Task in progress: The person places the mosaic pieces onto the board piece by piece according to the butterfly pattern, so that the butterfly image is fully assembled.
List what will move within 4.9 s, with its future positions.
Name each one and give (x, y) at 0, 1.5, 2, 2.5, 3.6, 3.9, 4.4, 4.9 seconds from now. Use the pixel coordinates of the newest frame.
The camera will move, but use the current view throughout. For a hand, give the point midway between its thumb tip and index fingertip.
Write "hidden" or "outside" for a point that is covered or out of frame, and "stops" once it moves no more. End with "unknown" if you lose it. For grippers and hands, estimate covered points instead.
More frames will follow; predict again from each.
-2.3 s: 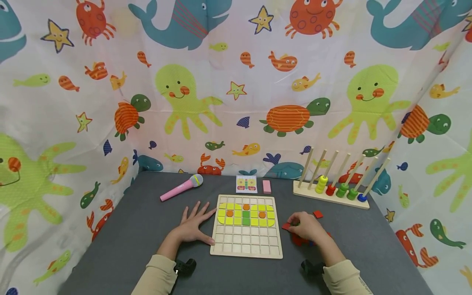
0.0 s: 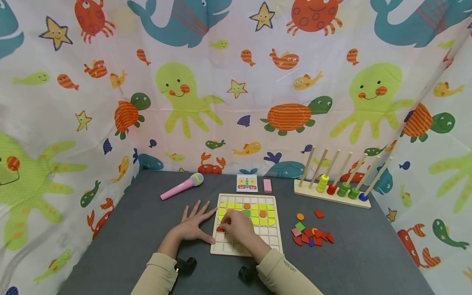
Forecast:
red square tile: (296, 232) (296, 232) (296, 232) (295, 231) (250, 221) (236, 224) (229, 228) (228, 228)
right hand: (222, 225) (281, 221) (298, 227) (296, 228) (251, 218) (238, 221) (229, 225) (230, 225)

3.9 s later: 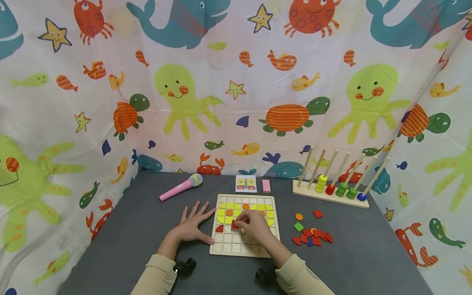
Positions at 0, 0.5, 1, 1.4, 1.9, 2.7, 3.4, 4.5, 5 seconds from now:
right hand: (238, 221) (228, 225) (229, 226) (229, 226) (228, 227) (227, 228) (246, 221) (296, 230) (304, 235)

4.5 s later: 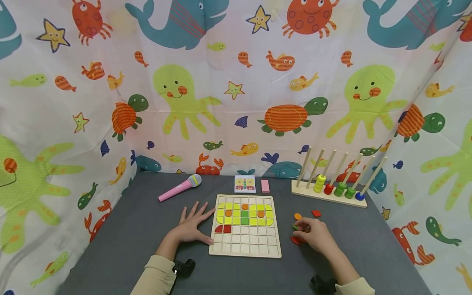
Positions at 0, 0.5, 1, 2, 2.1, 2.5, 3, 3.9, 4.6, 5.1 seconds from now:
red square tile: (305, 232) (305, 232) (306, 230) (266, 212) (260, 215) (238, 223) (236, 228) stops
green square tile: (296, 227) (296, 227) (296, 227) (296, 227) (296, 227) (296, 227) (296, 227) hidden (280, 224) (248, 228)
right hand: (295, 229) (303, 235) (304, 231) (266, 211) (260, 212) (240, 221) (238, 224) (272, 217) (280, 223) (247, 225)

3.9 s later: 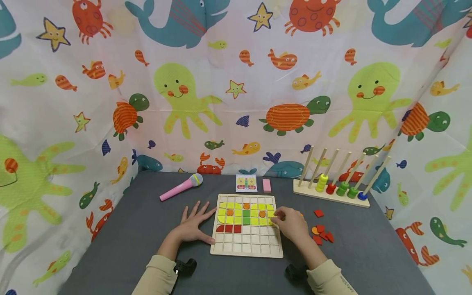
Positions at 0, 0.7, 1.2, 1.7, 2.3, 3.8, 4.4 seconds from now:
green square tile: hidden (281, 224) (250, 228) stops
red square tile: (319, 213) (319, 213) (319, 213) (319, 213) (319, 213) (264, 226) (256, 229)
right hand: (274, 217) (282, 223) (248, 225) (249, 223) (290, 214) (265, 222) (256, 227)

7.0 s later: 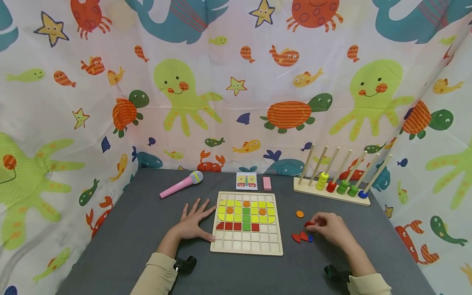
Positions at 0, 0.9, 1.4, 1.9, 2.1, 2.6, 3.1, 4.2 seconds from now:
red square tile: (310, 225) (264, 227) stops
red quarter-circle tile: (319, 223) (319, 223) (319, 223) (319, 223) (319, 223) (320, 219) (279, 222) (272, 228)
right hand: (309, 225) (265, 224) (273, 218) (310, 215) (323, 217) (320, 220) (280, 222) (302, 223)

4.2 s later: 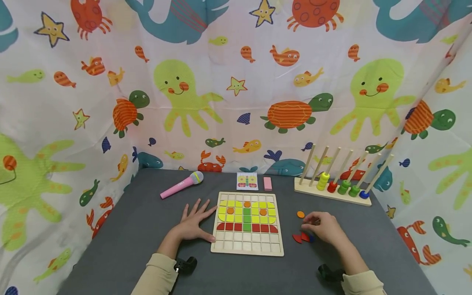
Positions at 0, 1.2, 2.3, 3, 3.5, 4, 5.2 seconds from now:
red quarter-circle tile: (305, 237) (274, 237) stops
orange round tile: (301, 214) (301, 214) (300, 214) (267, 236) stops
right hand: (303, 224) (275, 232) (301, 215) (268, 231) (273, 227) (321, 224) (316, 221)

